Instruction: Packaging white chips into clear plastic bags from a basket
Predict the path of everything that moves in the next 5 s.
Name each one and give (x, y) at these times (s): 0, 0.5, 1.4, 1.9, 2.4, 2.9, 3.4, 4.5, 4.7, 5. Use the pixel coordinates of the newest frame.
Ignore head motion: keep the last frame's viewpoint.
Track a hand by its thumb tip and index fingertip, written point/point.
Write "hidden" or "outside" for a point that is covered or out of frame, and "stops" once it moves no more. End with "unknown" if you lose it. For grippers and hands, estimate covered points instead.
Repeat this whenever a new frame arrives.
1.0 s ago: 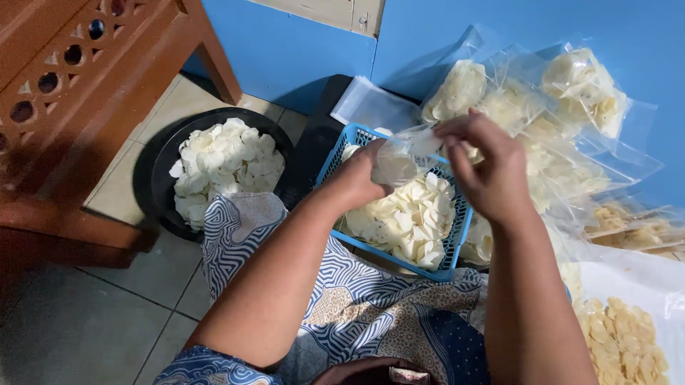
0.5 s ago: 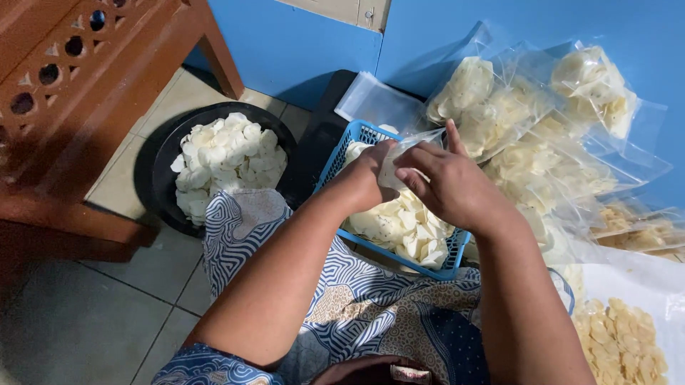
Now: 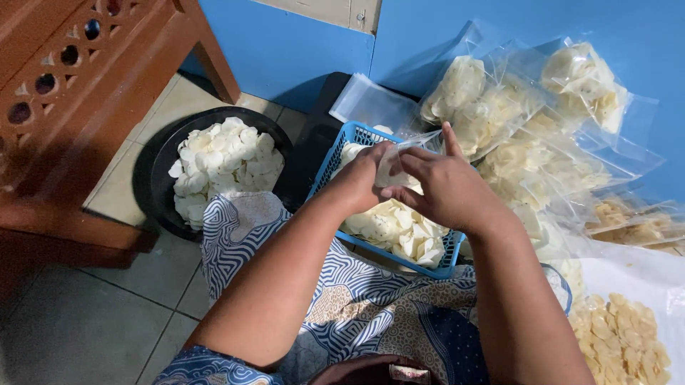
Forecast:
clear plastic bag of white chips: (396, 166) (397, 165) (369, 123) (362, 114) (373, 123) (392, 154) (402, 164) (401, 169) stops
white chip: hidden hidden hidden hidden (404, 164) (433, 126) (395, 166) hidden hidden hidden
left hand: (393, 192)/(393, 147) (392, 192)/(391, 147) (368, 155)/(348, 117) (367, 150)/(343, 109) (373, 158)/(351, 115) (387, 185)/(378, 142) (394, 198)/(395, 147) stops
right hand: (391, 191)/(401, 178) (393, 194)/(398, 184) (414, 183)/(410, 185) (369, 218)/(352, 203) (420, 170)/(414, 167) (458, 125)/(451, 113) (423, 167)/(414, 172) (430, 175)/(409, 169) (419, 179)/(400, 174) (409, 178)/(403, 167)

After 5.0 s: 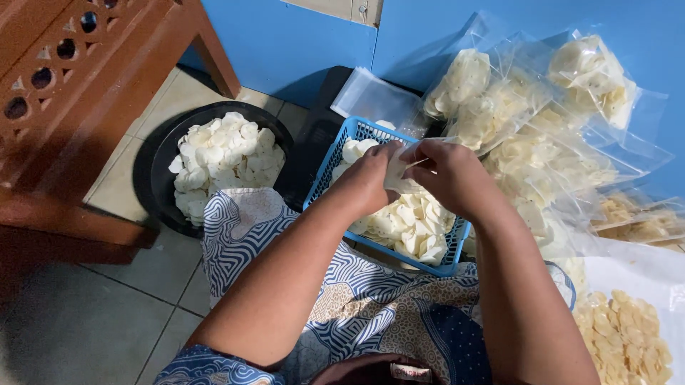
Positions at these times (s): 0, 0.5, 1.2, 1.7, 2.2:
clear plastic bag of white chips: (405, 168) (405, 167) (402, 164) (374, 116) (375, 119)
left hand: (396, 194)/(398, 149) (396, 193)/(399, 146) (393, 190)/(396, 147) (372, 151)/(349, 114) (374, 156)/(352, 113)
right hand: (414, 175)/(408, 165) (418, 170)/(409, 167) (409, 164)/(404, 162) (420, 171)/(420, 171) (365, 207)/(365, 200)

